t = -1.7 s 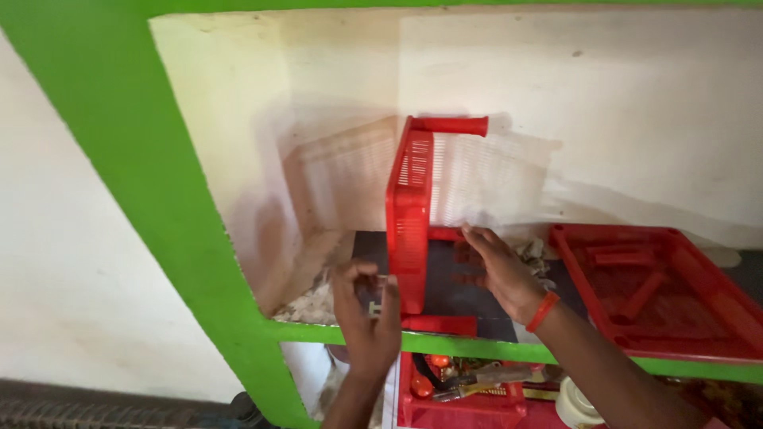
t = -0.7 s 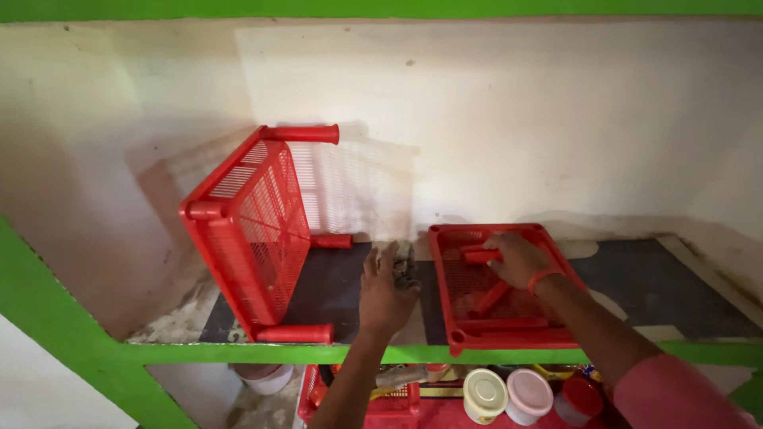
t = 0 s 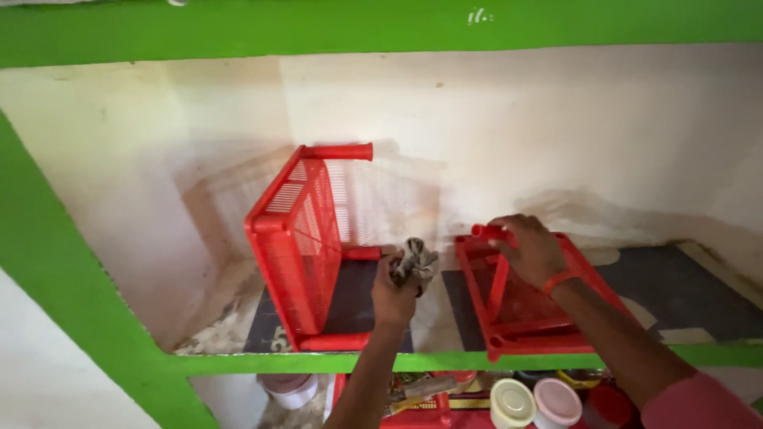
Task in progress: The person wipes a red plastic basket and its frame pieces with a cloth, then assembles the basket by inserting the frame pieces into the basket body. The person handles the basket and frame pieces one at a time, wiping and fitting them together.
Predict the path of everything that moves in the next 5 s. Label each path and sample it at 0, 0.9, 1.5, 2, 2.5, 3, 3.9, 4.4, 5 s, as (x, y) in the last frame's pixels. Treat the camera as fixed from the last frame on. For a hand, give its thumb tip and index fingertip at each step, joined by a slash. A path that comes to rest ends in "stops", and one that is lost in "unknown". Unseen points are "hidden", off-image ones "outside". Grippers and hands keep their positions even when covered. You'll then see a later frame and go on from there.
red plastic basket leg: (494, 234) (390, 291) (344, 338) (337, 340) (383, 339) (395, 325) (382, 328) (394, 331) (405, 346)
grey crumpled cloth: (414, 262) (360, 292) (368, 338) (360, 365) (401, 357) (409, 345) (391, 358) (406, 373) (430, 362)
left hand: (416, 273)/(402, 255) (377, 302)/(364, 280) (350, 365)/(313, 325) (340, 372)/(323, 336) (376, 382)/(352, 358) (372, 359)/(377, 359) (366, 365)/(353, 348) (382, 380)/(359, 347) (376, 370)/(388, 362)
right hand: (495, 241)/(496, 223) (401, 284)/(393, 277) (364, 325)/(367, 317) (367, 344)/(351, 324) (384, 333)/(393, 319) (395, 334)/(403, 307) (403, 342)/(390, 313) (392, 350)/(392, 314) (422, 327)/(421, 288)

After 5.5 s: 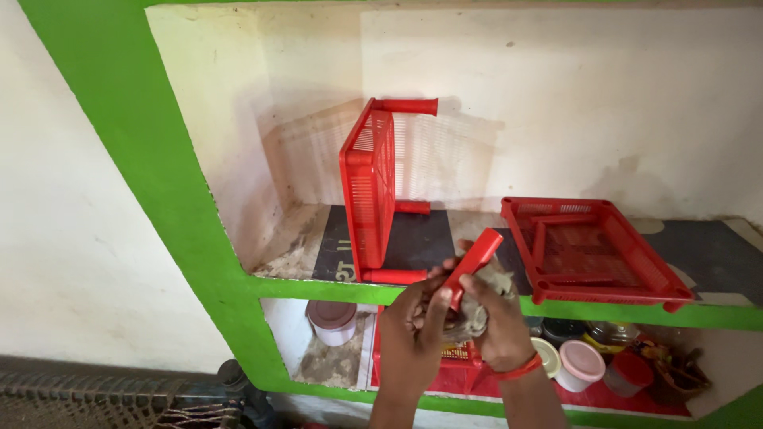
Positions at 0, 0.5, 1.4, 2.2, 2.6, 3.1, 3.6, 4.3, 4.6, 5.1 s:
red plastic basket leg: (472, 265) (460, 290) (452, 269) (412, 282) (406, 286) (371, 276) (378, 274) (418, 214) (408, 168) (403, 158)
grey crumpled cloth: (483, 299) (497, 290) (484, 286) (460, 307) (457, 327) (476, 244) (474, 250) (471, 262) stops
left hand: (444, 293)/(446, 281) (429, 295)/(444, 318) (452, 294)/(445, 289) (436, 297)/(427, 272) (424, 306)/(417, 276) (392, 281)/(372, 263) (395, 279)/(369, 264) (387, 236)/(372, 212) (350, 174)/(329, 157) (353, 162)/(343, 143)
right hand: (465, 278)/(462, 244) (491, 262)/(484, 232) (470, 265)/(461, 237) (458, 271)/(448, 270) (451, 276)/(435, 282) (458, 251)/(468, 236) (448, 268)/(460, 237) (405, 224)/(409, 195) (404, 181)/(408, 155) (402, 172)/(405, 148)

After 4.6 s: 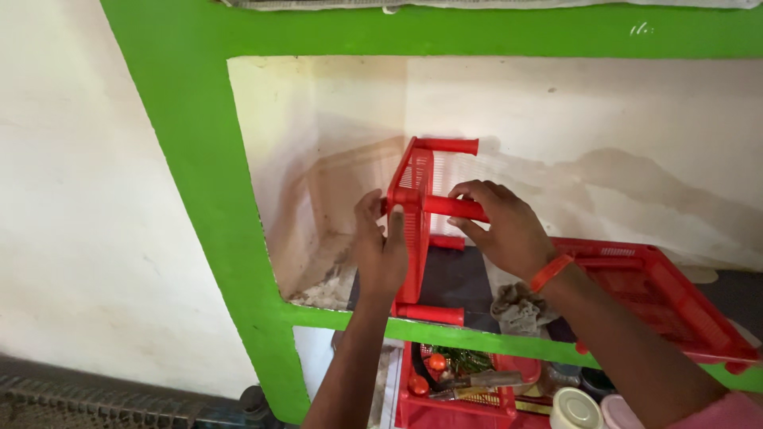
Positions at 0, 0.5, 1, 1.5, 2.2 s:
left hand: (399, 210)/(379, 193) (402, 199)/(393, 180) (406, 194)/(405, 169) (407, 193)/(405, 170) (415, 195)/(416, 171)
right hand: (452, 221)/(457, 196) (450, 211)/(454, 188) (453, 209)/(452, 187) (448, 214)/(441, 185) (441, 202)/(448, 216)

